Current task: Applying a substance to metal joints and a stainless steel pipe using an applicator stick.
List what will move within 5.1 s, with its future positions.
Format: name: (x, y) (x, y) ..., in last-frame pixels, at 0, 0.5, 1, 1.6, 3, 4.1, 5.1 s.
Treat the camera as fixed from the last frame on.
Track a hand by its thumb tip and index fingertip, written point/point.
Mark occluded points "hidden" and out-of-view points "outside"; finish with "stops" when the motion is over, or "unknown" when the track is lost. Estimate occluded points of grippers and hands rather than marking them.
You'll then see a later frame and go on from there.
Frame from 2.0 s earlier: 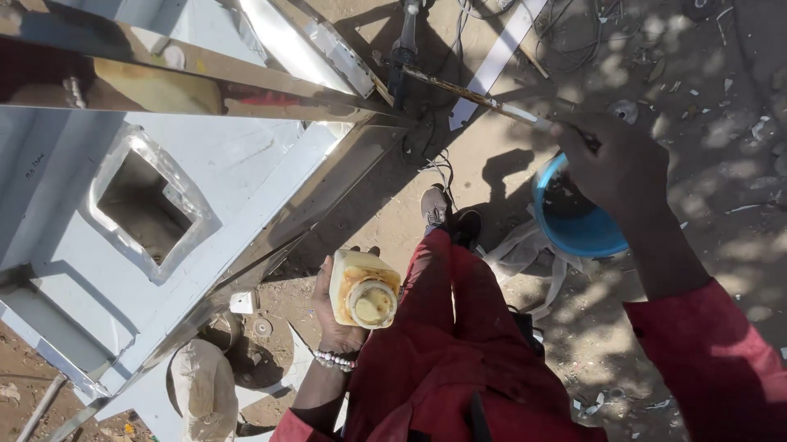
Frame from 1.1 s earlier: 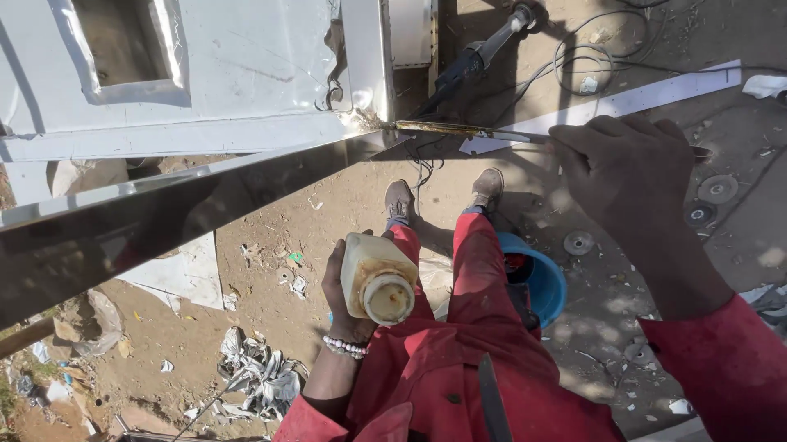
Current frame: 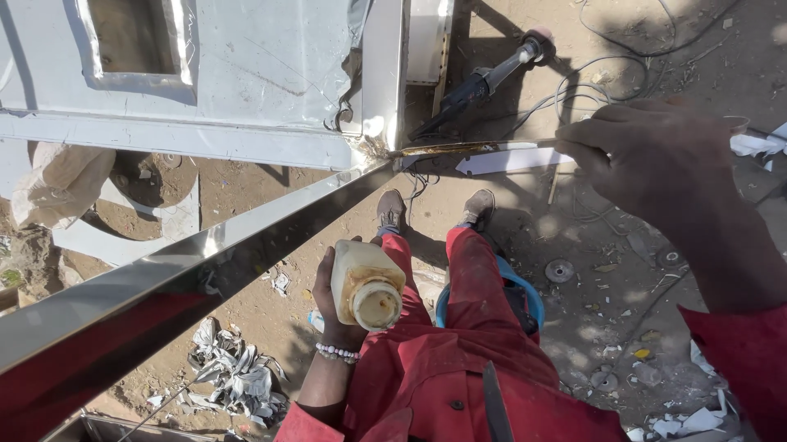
stained white plastic bottle: (368, 285) (374, 276) (372, 281) (374, 273) (368, 285) (375, 279) (383, 272)
long thin applicator stick: (523, 146) (506, 134) (498, 141) (566, 24) outside outside outside
right hand: (560, 138)/(561, 141) (536, 136)/(548, 146) (539, 141)/(547, 157) (633, 68)/(630, 45) outside outside outside

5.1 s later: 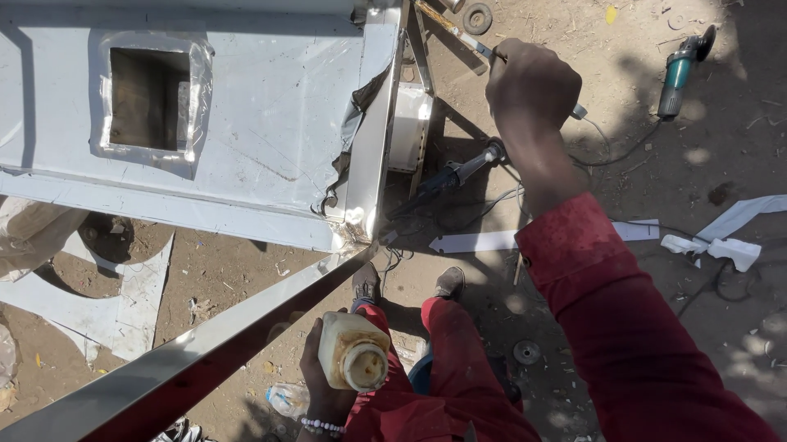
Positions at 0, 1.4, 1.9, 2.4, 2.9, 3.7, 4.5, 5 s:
stained white plastic bottle: (354, 352) (337, 360) (336, 357) (339, 361) (343, 352) (391, 325) (285, 318) (244, 311)
long thin applicator stick: (477, 47) (487, 45) (486, 61) (474, 68) (495, 93) (503, 385) (352, 431) (346, 376)
left hand: (315, 324)/(342, 315) (305, 337)/(325, 324) (298, 331)/(328, 320) (303, 328)/(337, 320) (308, 323)/(329, 321) (349, 294)/(368, 294) (244, 301)/(262, 298) (206, 295)/(227, 291)
right hand: (510, 55)/(505, 68) (520, 71)/(512, 75) (514, 89)/(505, 93) (514, 90)/(502, 106) (522, 122)/(516, 122) (559, 430)/(543, 408) outside outside/(356, 422)

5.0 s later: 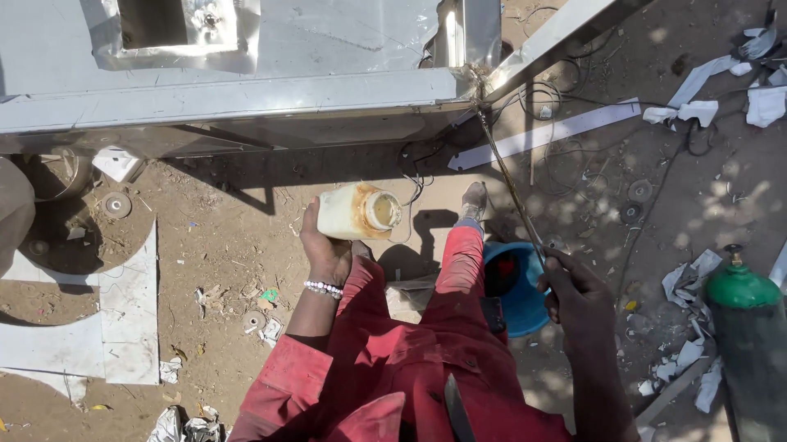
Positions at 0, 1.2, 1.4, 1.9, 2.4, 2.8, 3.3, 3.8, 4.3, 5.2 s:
stained white plastic bottle: (357, 211) (347, 221) (394, 225) (558, 189) (547, 173) (541, 167) (567, 146) (577, 151) (624, 43) outside
long thin applicator stick: (521, 211) (582, 176) (608, 124) (607, 76) (603, 28) (616, 14) outside outside outside outside
left hand: (315, 200)/(329, 197) (314, 203)/(329, 200) (359, 196)/(376, 197) (499, 181)/(518, 181) (486, 174)/(506, 172) (483, 162)/(500, 159) (507, 140)/(522, 142) (514, 154)/(529, 149) (563, 43)/(572, 38) outside
right hand: (552, 263)/(543, 250) (607, 228)/(603, 223) (653, 166)/(650, 151) (657, 77)/(641, 68) (653, 28)/(635, 24) (666, 5)/(668, 21) outside outside outside outside

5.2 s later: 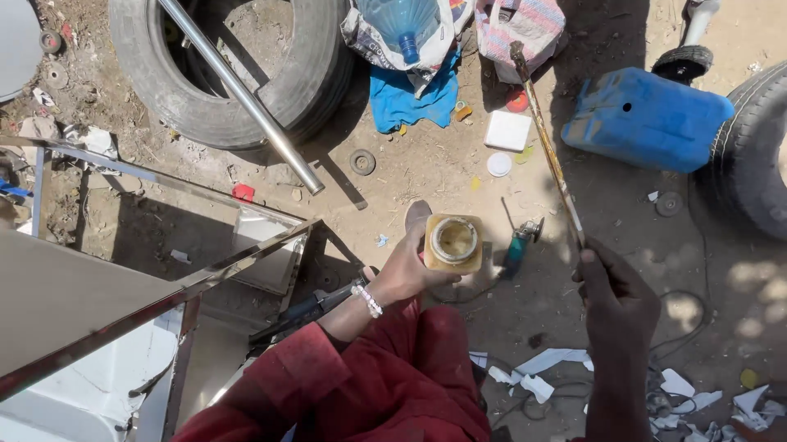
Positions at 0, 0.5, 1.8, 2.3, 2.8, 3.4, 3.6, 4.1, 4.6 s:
stained white plastic bottle: (453, 243) (426, 130) (435, 149) (426, 140) stops
long thin applicator stick: (566, 196) (613, 137) hidden hidden hidden (482, 141) (479, 143) (470, 145) (470, 146)
stainless steel pipe with side stubs: (228, 79) (228, 79) (228, 79) (228, 79) (268, 83) (270, 45) stops
left hand: (460, 279)/(444, 222) (432, 141)/(400, 103) (424, 167)/(421, 144) (272, 124)/(241, 121) (263, 60)/(261, 65) (259, 20)/(257, 28) (255, 19)/(252, 29) (245, 15)/(244, 28) (242, 5)/(243, 18)
right hand: (585, 258)/(586, 252) (699, 175)/(675, 127) unknown

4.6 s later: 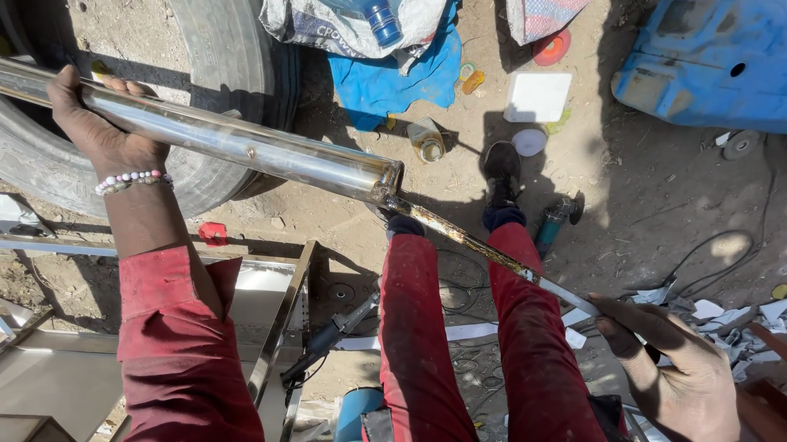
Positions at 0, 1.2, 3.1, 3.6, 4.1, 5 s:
long thin applicator stick: (531, 276) (522, 288) hidden hidden (523, 281) (424, 284)
stainless steel pipe with side stubs: (148, 118) (144, 157) (155, 171) (157, 176) (156, 176) (90, 145)
left hand: (69, 66)/(86, 80) (54, 138)/(101, 113) (79, 156)/(121, 132) (71, 155)/(121, 138) (63, 152)/(116, 138) outside/(51, 103)
right hand: (605, 327)/(600, 299) (592, 323)/(582, 308) unknown

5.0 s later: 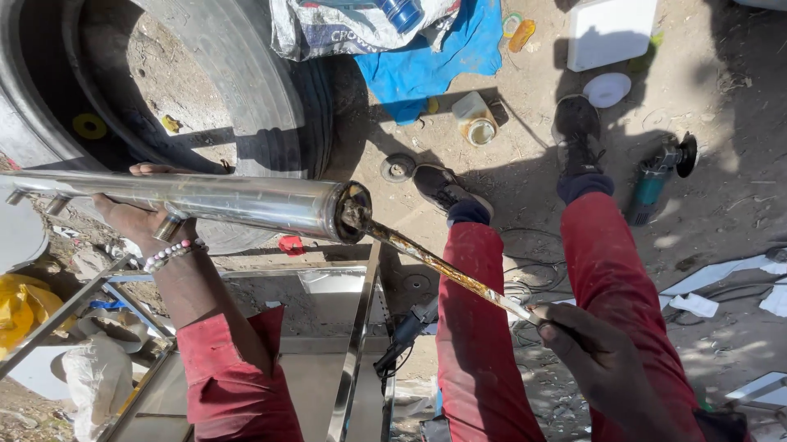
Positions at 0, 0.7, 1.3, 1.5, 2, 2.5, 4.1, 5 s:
long thin applicator stick: (486, 292) (466, 290) (459, 295) (456, 309) (447, 301) (454, 300) (596, 274) (538, 245)
stainless steel pipe with side stubs: (172, 195) (175, 195) (167, 192) (169, 191) (170, 183) (179, 187) (195, 201) (277, 183)
left hand: (94, 191)/(130, 174) (97, 189)/(134, 174) (91, 189)/(126, 173) (89, 188)/(123, 171) (87, 182)/(123, 165) (95, 185)/(135, 171) (207, 182)/(231, 182) (302, 167)/(306, 165)
right hand: (548, 331)/(534, 308) (515, 323)/(504, 303) (513, 343)/(500, 320) (507, 350)/(492, 332) (497, 336)/(484, 318) (506, 344)/(492, 325) (673, 323)/(662, 298) (603, 304)/(606, 284)

